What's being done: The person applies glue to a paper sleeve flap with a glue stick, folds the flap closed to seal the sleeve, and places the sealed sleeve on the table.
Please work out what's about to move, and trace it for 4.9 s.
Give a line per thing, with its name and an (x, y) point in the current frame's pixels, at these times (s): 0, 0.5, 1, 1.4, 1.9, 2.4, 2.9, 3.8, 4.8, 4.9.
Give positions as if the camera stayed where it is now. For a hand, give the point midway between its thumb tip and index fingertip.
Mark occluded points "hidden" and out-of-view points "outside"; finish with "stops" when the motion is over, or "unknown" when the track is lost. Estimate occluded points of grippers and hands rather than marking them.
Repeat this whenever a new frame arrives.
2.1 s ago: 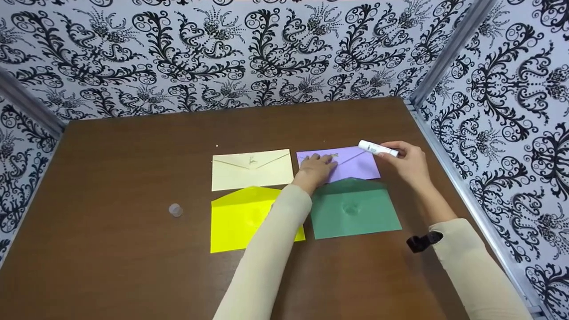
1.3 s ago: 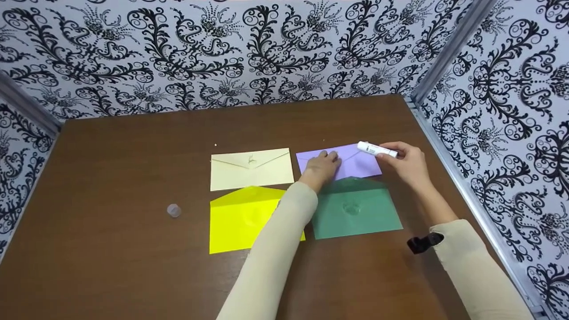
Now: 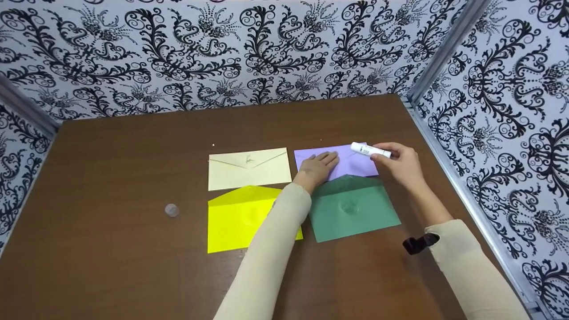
white glue stick: (371, 150) (373, 148) (372, 151) (364, 155) (353, 166) (337, 175) (323, 182) (275, 199) (264, 206) (264, 206)
left hand: (334, 165) (329, 160) (321, 163) (301, 176) (262, 211) (237, 233) (233, 237) stops
right hand: (376, 154) (377, 151) (377, 153) (369, 158) (358, 170) (342, 178) (328, 185) (276, 199) (261, 206) (261, 206)

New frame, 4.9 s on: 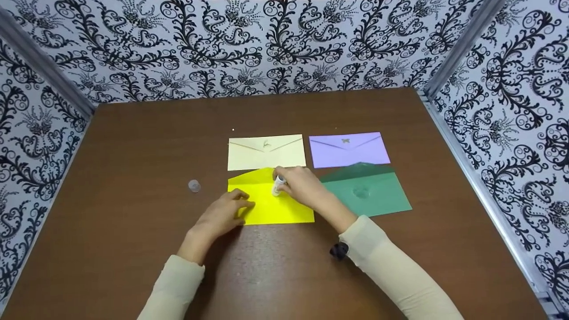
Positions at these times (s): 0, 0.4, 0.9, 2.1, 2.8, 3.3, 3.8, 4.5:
white glue stick: (279, 185) (279, 185) (277, 184) (266, 191) (264, 186) (267, 184) (276, 181) (274, 190)
right hand: (276, 185) (276, 184) (274, 184) (263, 191) (261, 186) (265, 183) (274, 182) (271, 190)

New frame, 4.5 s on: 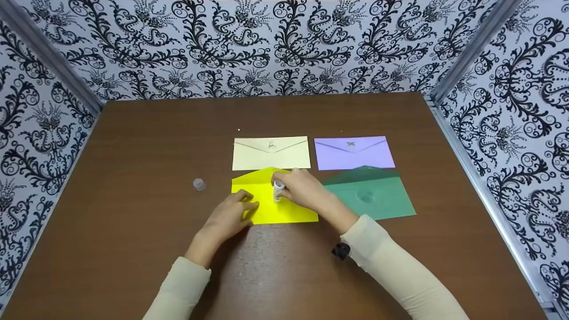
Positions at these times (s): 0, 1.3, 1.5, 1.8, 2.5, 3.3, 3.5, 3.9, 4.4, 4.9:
white glue stick: (278, 191) (265, 188) (266, 187) (269, 184) (278, 183) (275, 192) (273, 193) (268, 190) (272, 185) (282, 187)
right hand: (275, 191) (262, 187) (264, 185) (267, 184) (277, 184) (273, 195) (271, 195) (266, 192) (271, 185) (281, 186)

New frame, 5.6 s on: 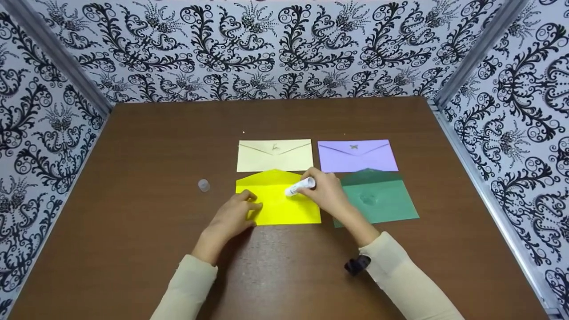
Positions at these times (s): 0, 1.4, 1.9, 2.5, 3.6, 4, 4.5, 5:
white glue stick: (300, 187) (320, 186) (322, 185) (326, 186) (333, 187) (333, 187) (335, 187) (338, 187)
left hand: (261, 217) (278, 195) (278, 196) (279, 207) (292, 214) (297, 213) stops
right hand: (301, 188) (322, 187) (325, 187) (329, 188) (336, 189) (337, 189) stops

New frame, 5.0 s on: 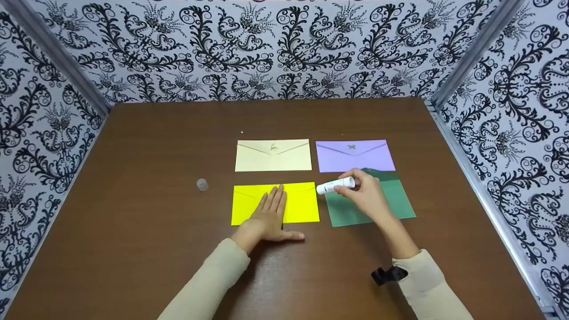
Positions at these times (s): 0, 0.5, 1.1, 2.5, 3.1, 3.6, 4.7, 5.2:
white glue stick: (335, 186) (338, 186) (354, 180) (375, 185) (375, 189) (370, 192) (363, 186) (369, 183)
left hand: (297, 215) (296, 213) (332, 216) (344, 214) stops
right hand: (339, 187) (342, 187) (358, 182) (378, 185) (375, 191) (369, 192) (361, 186) (370, 183)

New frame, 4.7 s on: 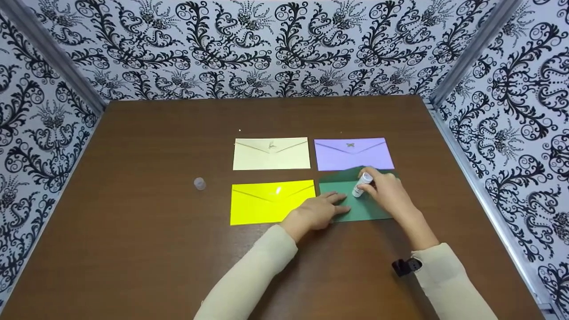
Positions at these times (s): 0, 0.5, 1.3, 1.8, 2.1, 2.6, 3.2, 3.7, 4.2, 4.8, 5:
white glue stick: (362, 185) (368, 181) (373, 191) (367, 193) (363, 192) (360, 189) (365, 184) (376, 186) (371, 192) (360, 189) (360, 185)
right hand: (361, 184) (370, 182) (372, 192) (365, 194) (362, 192) (358, 189) (366, 184) (376, 187) (371, 194) (360, 189) (359, 186)

